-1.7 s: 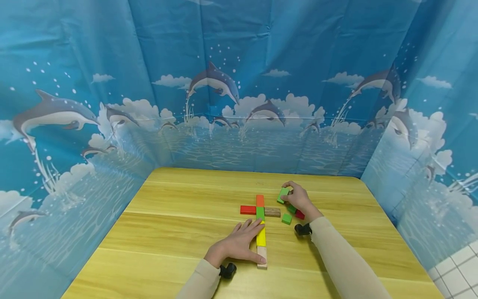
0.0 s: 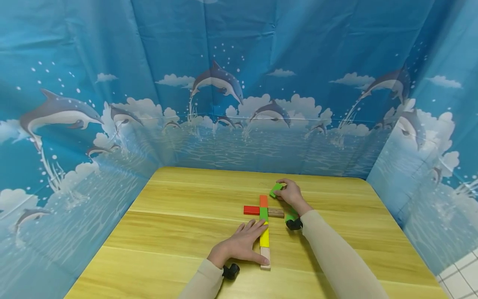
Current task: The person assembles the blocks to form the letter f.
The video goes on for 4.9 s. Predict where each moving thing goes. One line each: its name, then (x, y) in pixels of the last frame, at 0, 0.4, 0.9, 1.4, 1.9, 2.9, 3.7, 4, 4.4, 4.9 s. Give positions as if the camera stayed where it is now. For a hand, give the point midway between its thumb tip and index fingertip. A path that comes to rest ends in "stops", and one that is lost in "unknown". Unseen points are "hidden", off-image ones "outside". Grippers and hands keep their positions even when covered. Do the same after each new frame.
right hand: (282, 187) (279, 186) (276, 185) (274, 185) (274, 185) (277, 184) (288, 190) (293, 194) (297, 204) (296, 217)

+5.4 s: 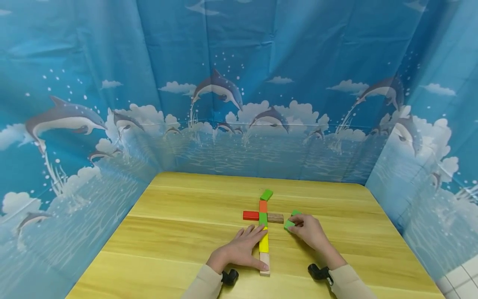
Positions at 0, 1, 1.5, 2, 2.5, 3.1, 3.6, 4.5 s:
small green square block: (289, 225) (288, 224) (290, 215) (287, 203) (283, 195) (279, 190) (276, 190) (272, 189)
right hand: (296, 224) (295, 223) (296, 212) (294, 200) (289, 192) (286, 188) (284, 187) (282, 186)

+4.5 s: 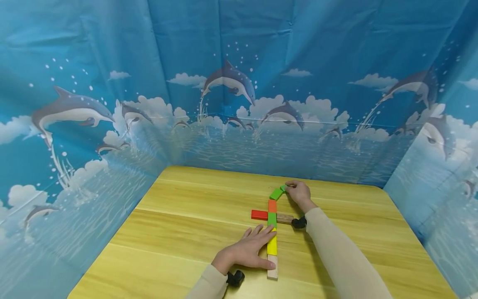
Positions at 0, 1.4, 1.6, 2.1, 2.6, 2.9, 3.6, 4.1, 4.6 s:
right hand: (293, 185) (301, 186) (305, 190) (311, 207) (313, 215) (312, 216) (310, 211) stops

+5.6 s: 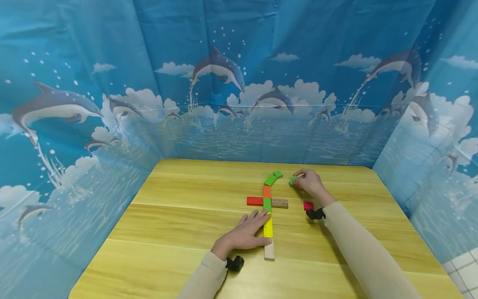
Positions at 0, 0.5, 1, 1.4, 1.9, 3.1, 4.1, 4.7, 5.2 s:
small green square block: (294, 179) (289, 175) stops
right hand: (300, 178) (296, 173) (293, 171) (294, 170) (293, 171) (300, 177) (311, 193) (312, 204) (313, 206)

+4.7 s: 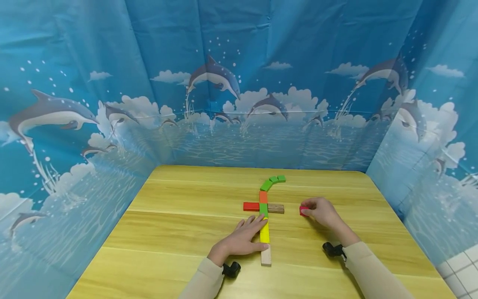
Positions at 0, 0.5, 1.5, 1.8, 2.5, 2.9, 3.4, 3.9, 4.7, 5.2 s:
small magenta square block: (303, 210) (304, 210) (304, 208) (305, 207) (304, 198) (302, 192) (297, 187) (293, 183) (291, 180) (289, 180)
right hand: (308, 208) (309, 210) (310, 208) (310, 205) (309, 196) (308, 190) (303, 185) (300, 181) stops

